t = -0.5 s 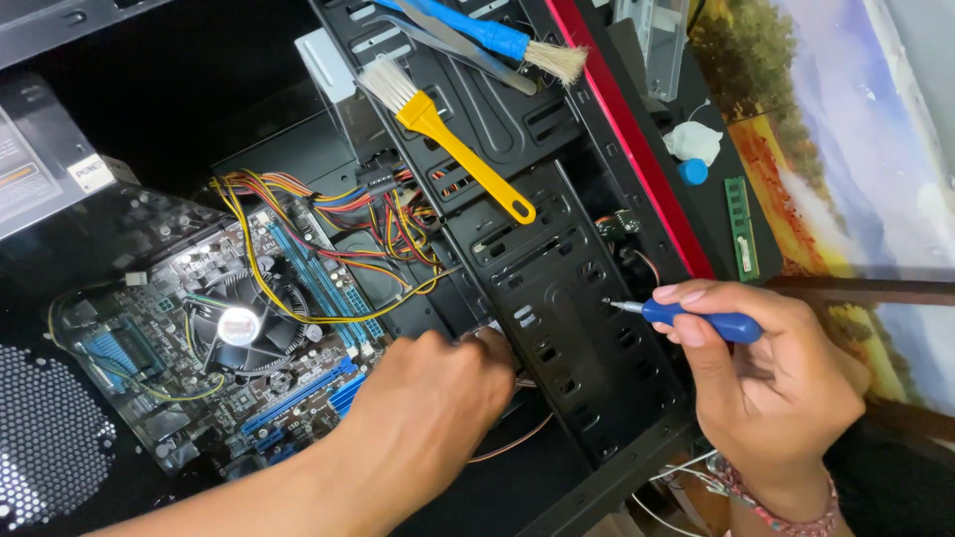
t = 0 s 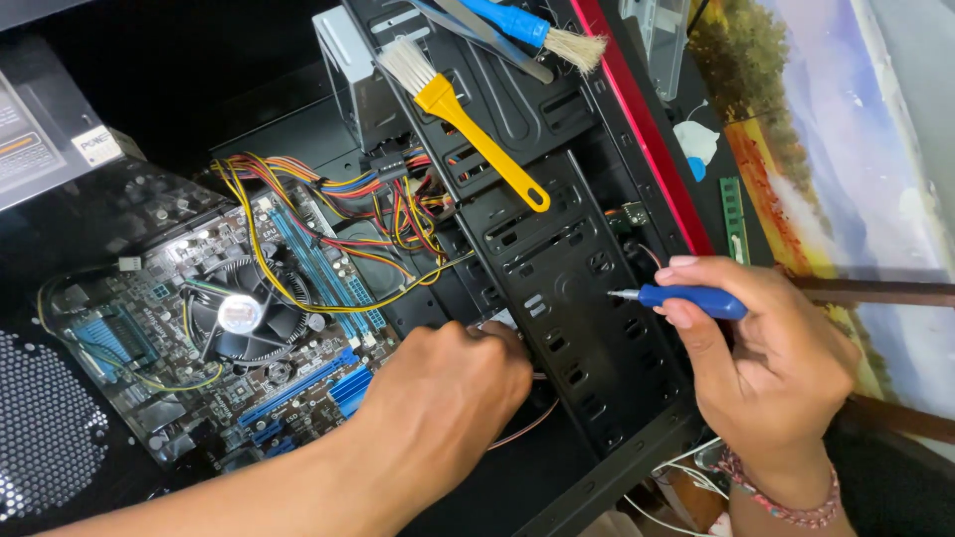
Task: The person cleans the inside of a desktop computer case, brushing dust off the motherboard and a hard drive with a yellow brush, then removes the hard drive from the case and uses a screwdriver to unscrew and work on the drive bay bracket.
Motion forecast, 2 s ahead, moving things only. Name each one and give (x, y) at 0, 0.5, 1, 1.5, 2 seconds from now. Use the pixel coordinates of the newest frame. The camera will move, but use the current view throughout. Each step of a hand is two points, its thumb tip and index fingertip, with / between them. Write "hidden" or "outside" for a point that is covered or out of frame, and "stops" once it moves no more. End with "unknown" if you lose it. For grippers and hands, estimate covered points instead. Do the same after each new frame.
right hand: (671, 288)/(692, 260) (683, 287)/(735, 270) (684, 292)/(703, 261) (685, 335)/(696, 299) (669, 331)/(700, 301)

